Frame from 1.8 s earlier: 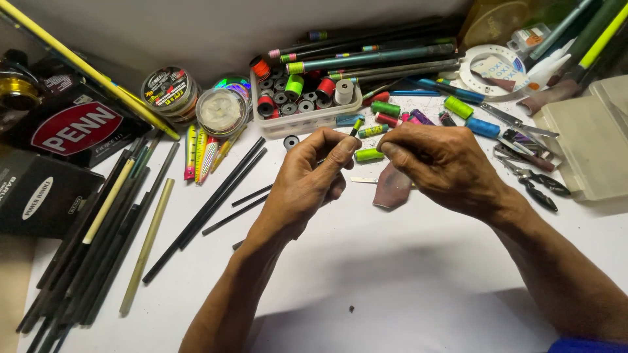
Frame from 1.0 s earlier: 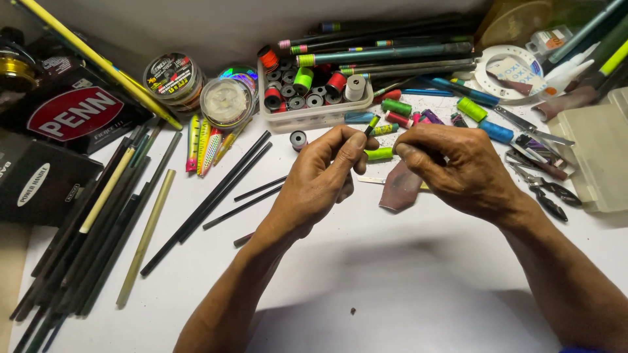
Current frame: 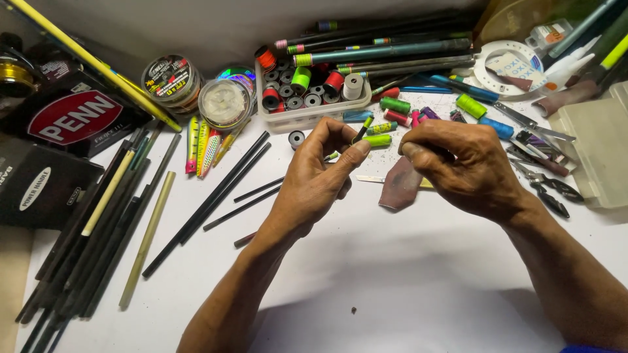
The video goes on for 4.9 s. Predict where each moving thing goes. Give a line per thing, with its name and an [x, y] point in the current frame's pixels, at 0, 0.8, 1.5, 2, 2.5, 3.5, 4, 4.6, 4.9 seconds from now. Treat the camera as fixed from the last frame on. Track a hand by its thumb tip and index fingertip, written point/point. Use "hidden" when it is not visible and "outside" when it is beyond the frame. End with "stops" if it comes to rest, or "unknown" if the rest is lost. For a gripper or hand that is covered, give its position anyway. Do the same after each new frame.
thin black rod with green thread wrap: [363, 129] [374, 133] [375, 130] [376, 136] [377, 130] [384, 132] stops
left hand: [367, 145]/[354, 147] [364, 139]/[381, 153] [371, 143]/[372, 154] [369, 152]/[384, 126] [372, 146]/[380, 118] [380, 148]/[387, 120] [376, 149]/[387, 118] [377, 147]/[384, 115] [377, 145]/[382, 113]
right hand: [408, 148]/[402, 153] [407, 149]/[401, 156] [409, 148]/[402, 156] [408, 149]/[402, 156] [381, 185]/[375, 175] [390, 143]/[389, 143] [387, 144]/[383, 139] [385, 143]/[383, 141] [390, 142]/[392, 150]

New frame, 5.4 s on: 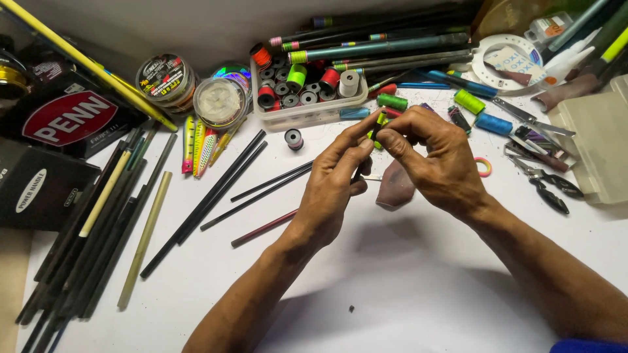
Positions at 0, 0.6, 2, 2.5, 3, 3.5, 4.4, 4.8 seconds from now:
thin black rod with green thread wrap: [376, 129] [372, 126] [376, 114] [375, 115] [374, 117] [377, 119] stops
left hand: [371, 144]/[382, 114] [366, 141]/[379, 109] [372, 125]/[380, 95] [373, 129]/[378, 110] [376, 129]/[373, 121] [375, 131]/[379, 127] stops
right hand: [381, 136]/[382, 142] [394, 159]/[400, 169] [380, 157]/[384, 156] [404, 157]/[411, 154] [382, 175]/[393, 171] [387, 179]/[400, 180] [409, 152]/[407, 145] [404, 148]/[379, 108]

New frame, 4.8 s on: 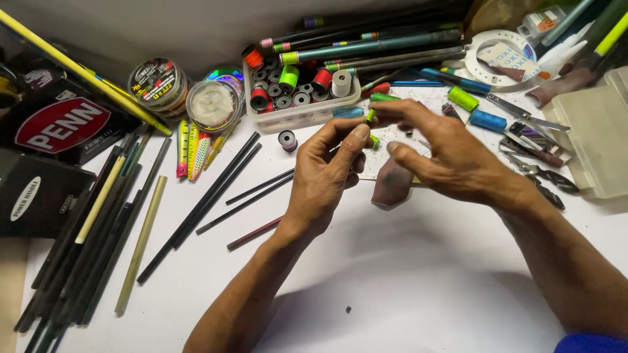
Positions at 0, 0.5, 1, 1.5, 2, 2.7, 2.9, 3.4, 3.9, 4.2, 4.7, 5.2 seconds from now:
thin black rod with green thread wrap: [369, 120] [344, 107] [346, 109] [337, 108] [337, 110] [362, 117] [364, 119] [364, 120] [363, 123] [366, 125] stops
left hand: [365, 131]/[373, 127] [345, 120]/[348, 113] [348, 122]/[349, 112] [340, 120]/[340, 112] [341, 122]/[337, 113] [363, 133]/[359, 120] [363, 135]/[363, 122] [365, 137]/[361, 120] [362, 137]/[362, 124] [364, 139]/[364, 123] [360, 140]/[366, 125] [365, 138]/[369, 130]
right hand: [394, 148]/[369, 108] [391, 162]/[377, 148] [388, 185]/[378, 191] [413, 154]/[422, 121] [422, 135]/[438, 98] [386, 139]/[380, 108] [371, 149]/[369, 129] [378, 146]/[373, 139] [389, 136]/[386, 127] [389, 133]/[387, 129] [389, 127]/[389, 127] [395, 123]/[395, 121]

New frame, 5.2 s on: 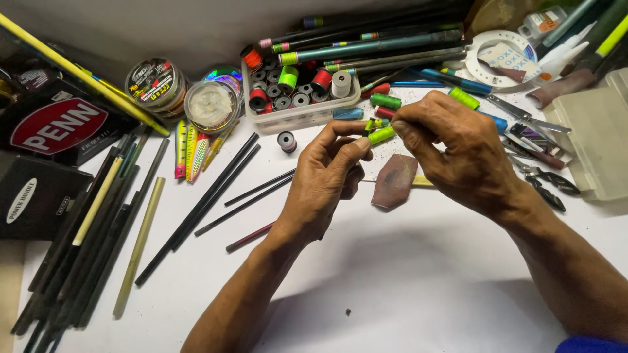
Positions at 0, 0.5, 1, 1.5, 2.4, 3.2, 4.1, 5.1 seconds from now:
thin black rod with green thread wrap: [368, 128] [369, 127] [361, 123] [362, 122] [344, 113] [344, 113] [342, 108] [344, 114]
yellow utility knife: [421, 180] [421, 180] [421, 180] [421, 180] [421, 180] [421, 179] [508, 153] [421, 143]
left hand: [366, 141]/[370, 132] [365, 138]/[373, 125] [356, 136]/[364, 120] [358, 133]/[365, 119] [350, 125]/[348, 115] [353, 123]/[349, 114] [351, 118]/[346, 107] [352, 121]/[349, 115]
right hand: [396, 126]/[396, 123] [385, 150]/[388, 147] [373, 166]/[375, 163] [373, 147]/[373, 125] [438, 175]/[438, 166] [438, 185]/[439, 174] [519, 166]/[523, 159] [431, 151]/[417, 132]

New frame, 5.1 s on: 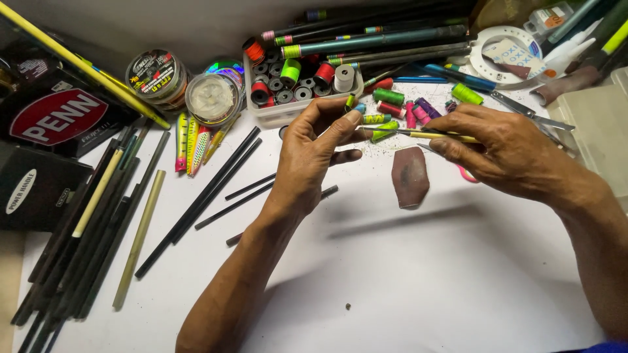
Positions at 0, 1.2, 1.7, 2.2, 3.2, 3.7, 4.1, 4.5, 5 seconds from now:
thin black rod with green thread wrap: [348, 107] [352, 180] [347, 181] [343, 184] [342, 183] [337, 200] [337, 203] [346, 208] [358, 122]
yellow utility knife: [428, 135] [437, 145] [433, 146] [433, 145] [417, 144] [427, 115] [417, 128] [425, 166] [407, 182]
left hand: [356, 114]/[354, 109] [369, 113]/[364, 104] [367, 115]/[361, 106] [361, 114]/[368, 109] [353, 112]/[356, 115] [361, 115]/[367, 115] [365, 119]/[372, 118] [367, 120]/[374, 119] [373, 127]/[378, 123]
right hand: [436, 146]/[421, 127] [432, 154]/[414, 135] [430, 153]/[413, 136] [432, 152]/[417, 135] [429, 155]/[409, 146] [439, 128]/[427, 133] [420, 134]/[395, 128] [418, 129]/[375, 134] [402, 144]/[365, 135]

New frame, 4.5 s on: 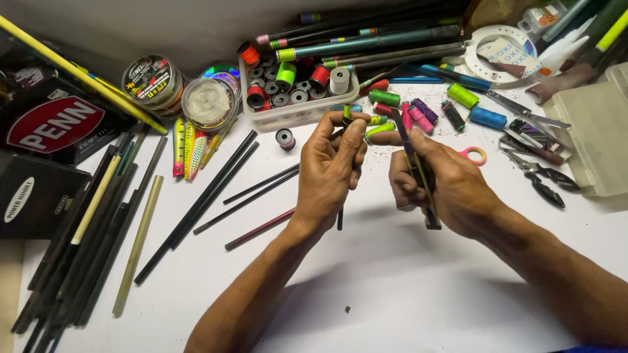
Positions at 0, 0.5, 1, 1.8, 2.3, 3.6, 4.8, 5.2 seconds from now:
thin black rod with green thread wrap: [341, 211] [351, 125] [351, 127] [352, 131] [346, 128] [353, 131] [356, 134] [359, 136]
yellow utility knife: [417, 169] [398, 185] [397, 173] [403, 179] [407, 182] [409, 184] [392, 144] hidden
left hand: [360, 123]/[367, 121] [366, 130]/[371, 126] [362, 133]/[367, 131] [367, 133]/[372, 137] [360, 129]/[367, 134] [367, 134]/[373, 137] [370, 137]/[374, 143] [373, 138]/[378, 147]
right hand: [412, 130]/[369, 136] [395, 146]/[359, 138] [391, 152]/[375, 119] [407, 138]/[398, 102] [394, 153]/[370, 133] [394, 152]/[373, 126] [394, 152]/[379, 120] [398, 150]/[383, 121]

